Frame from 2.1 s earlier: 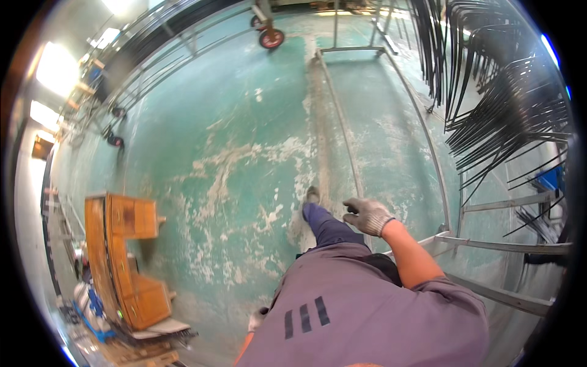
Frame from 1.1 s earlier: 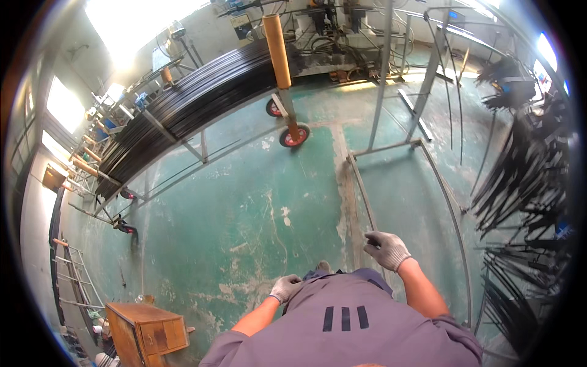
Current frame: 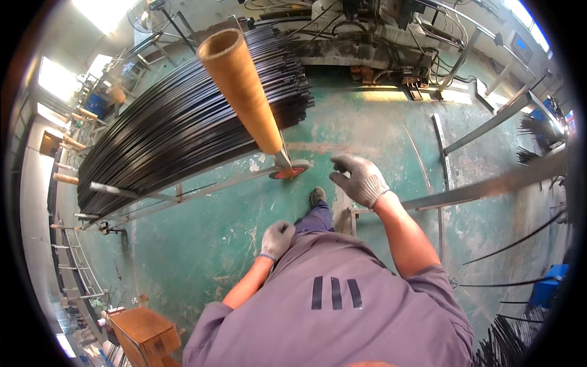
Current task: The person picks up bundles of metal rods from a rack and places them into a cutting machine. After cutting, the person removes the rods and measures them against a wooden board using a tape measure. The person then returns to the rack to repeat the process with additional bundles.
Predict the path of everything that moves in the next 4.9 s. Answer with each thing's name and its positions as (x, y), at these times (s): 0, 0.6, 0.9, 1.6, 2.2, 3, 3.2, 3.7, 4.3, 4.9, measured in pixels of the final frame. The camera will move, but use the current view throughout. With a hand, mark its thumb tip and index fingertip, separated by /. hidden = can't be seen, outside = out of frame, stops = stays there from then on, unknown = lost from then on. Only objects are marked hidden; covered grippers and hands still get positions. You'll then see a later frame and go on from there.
small bundle of straight metal rods: hidden hidden hidden (206, 69) (214, 60) (266, 50) (305, 45) (342, 17) (288, 27) (199, 68)
left hand: (292, 227)/(291, 228) (305, 110)/(306, 107) (293, 82)/(290, 80) (284, 78)/(282, 79) (283, 77)/(282, 78) (249, 53)/(260, 49) (272, 45)/(279, 44) outside (272, 32)/(276, 30) (175, 119)/(177, 123)
right hand: (335, 177)/(335, 159) (280, 68)/(280, 59) (262, 59)/(262, 48) (261, 61)/(263, 62) (261, 53)/(266, 54) (393, 43)/(396, 40) (406, 45)/(412, 43) (441, 53)/(445, 54) (378, 31)/(380, 30) (302, 25)/(288, 32)

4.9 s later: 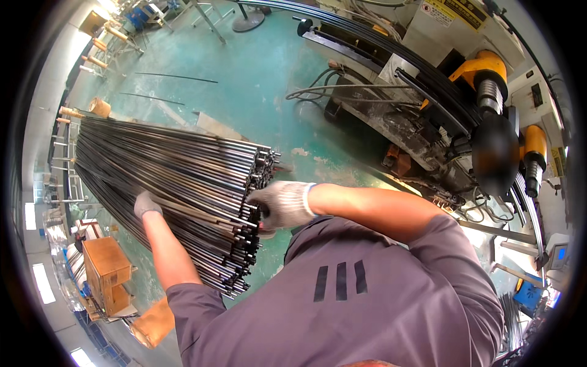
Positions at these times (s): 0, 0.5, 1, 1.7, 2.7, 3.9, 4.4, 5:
bundle of parallel dark metal rods: (468, 119) (468, 119) (468, 119) (439, 107) (450, 190) (450, 190) (492, 148) (494, 145)
left hand: (147, 189)/(150, 190) (204, 72)/(202, 76) (245, 3)/(249, 10) (258, 2)/(265, 2) (347, 113)/(345, 112) (356, 76)/(360, 68) outside unknown
right hand: (267, 228)/(256, 210) (378, 145)/(379, 138) (414, 166)/(418, 165) (395, 194)/(396, 201) (426, 190)/(422, 194) (468, 213)/(468, 215) (520, 175)/(515, 171) (529, 171)/(527, 167)

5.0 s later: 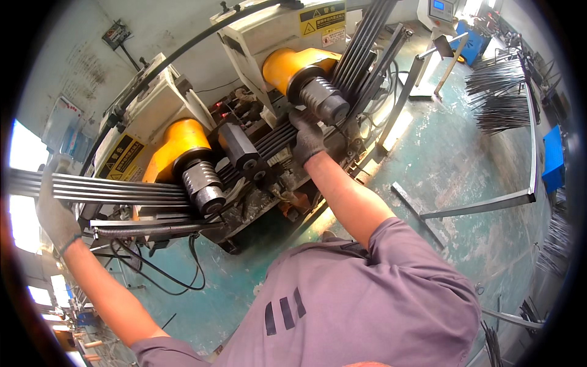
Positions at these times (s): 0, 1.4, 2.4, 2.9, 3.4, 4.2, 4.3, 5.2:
bundle of parallel dark metal rods: (268, 147) (267, 141) (270, 155) (273, 157) (273, 156) (284, 241) (274, 267) outside
left hand: (50, 176)/(53, 164) (77, 97)/(81, 93) (89, 134)/(91, 120) (97, 133)/(89, 121) (99, 129)/(98, 123) outside outside unknown
right hand: (295, 109)/(291, 109) (292, 113)/(296, 103) (294, 125)/(291, 126) (296, 126)/(291, 124) (298, 126)/(293, 124) (274, 209)/(267, 194) (243, 227)/(236, 221) outside

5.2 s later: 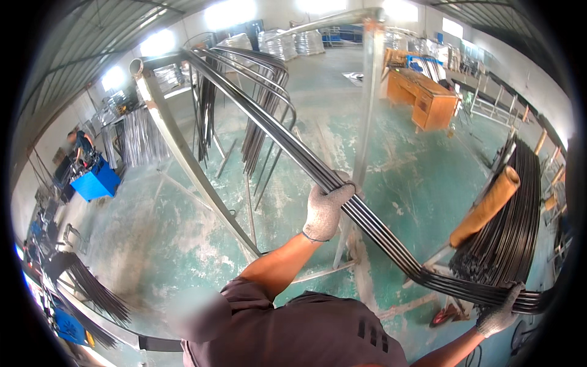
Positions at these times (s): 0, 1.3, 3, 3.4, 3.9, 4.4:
bundle of parallel dark metal rods: (477, 294) (289, 121) hidden hidden hidden hidden
single U-shaped metal rod: hidden hidden (458, 133) (455, 116) (433, 61) (438, 71)
left hand: (351, 188)/(349, 178) (269, 174)/(281, 172) (361, 145)/(366, 140) (407, 172)/(405, 173) (405, 142)/(404, 146) (411, 108)/(413, 110)
right hand: (522, 284)/(520, 281) (248, 41)/(250, 36) (463, 86)/(463, 86) (448, 47)/(450, 48) (451, 70)/(454, 72) (434, 74)/(431, 77)

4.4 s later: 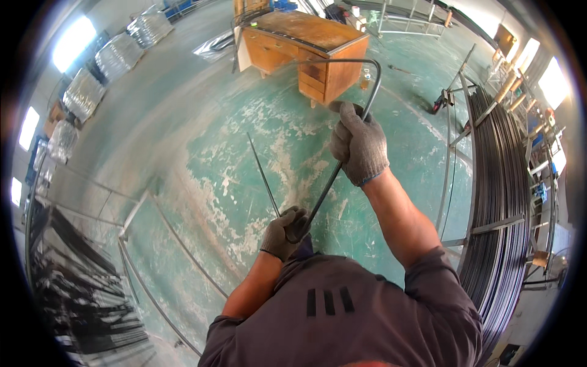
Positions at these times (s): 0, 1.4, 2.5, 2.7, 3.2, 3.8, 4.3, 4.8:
single U-shaped metal rod: (353, 61) (350, 58) (342, 50) stops
left hand: (289, 212)/(298, 210) (316, 53)/(314, 56) (333, 54)/(332, 55) stops
right hand: (347, 106)/(334, 112) (374, 41)/(373, 46) (352, 46)/(351, 46) stops

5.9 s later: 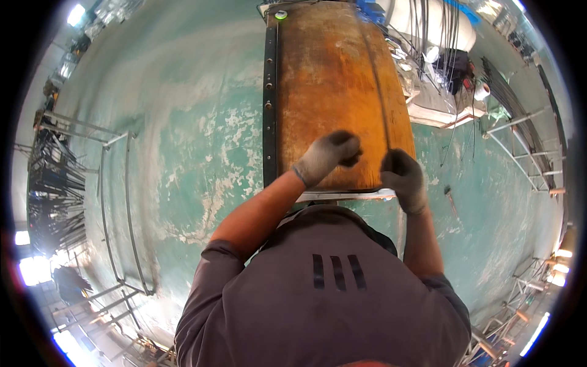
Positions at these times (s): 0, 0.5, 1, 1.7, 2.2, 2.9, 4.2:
single U-shaped metal rod: (338, 191) (316, 183) (333, 187) (341, 189) (340, 189) (313, 183) (311, 109)
left hand: (355, 145)/(356, 146) (288, 109)/(303, 89) (283, 149)/(282, 144) (305, 193)/(305, 191) (302, 193)/(302, 192) (285, 174)/(285, 170) (224, 54)/(226, 50)
right hand: (384, 175)/(387, 170) (321, 191)/(321, 186) (349, 189)/(351, 184) (388, 181)/(399, 175) (387, 182)/(396, 176) (344, 188)/(358, 176) (278, 28)/(286, 21)

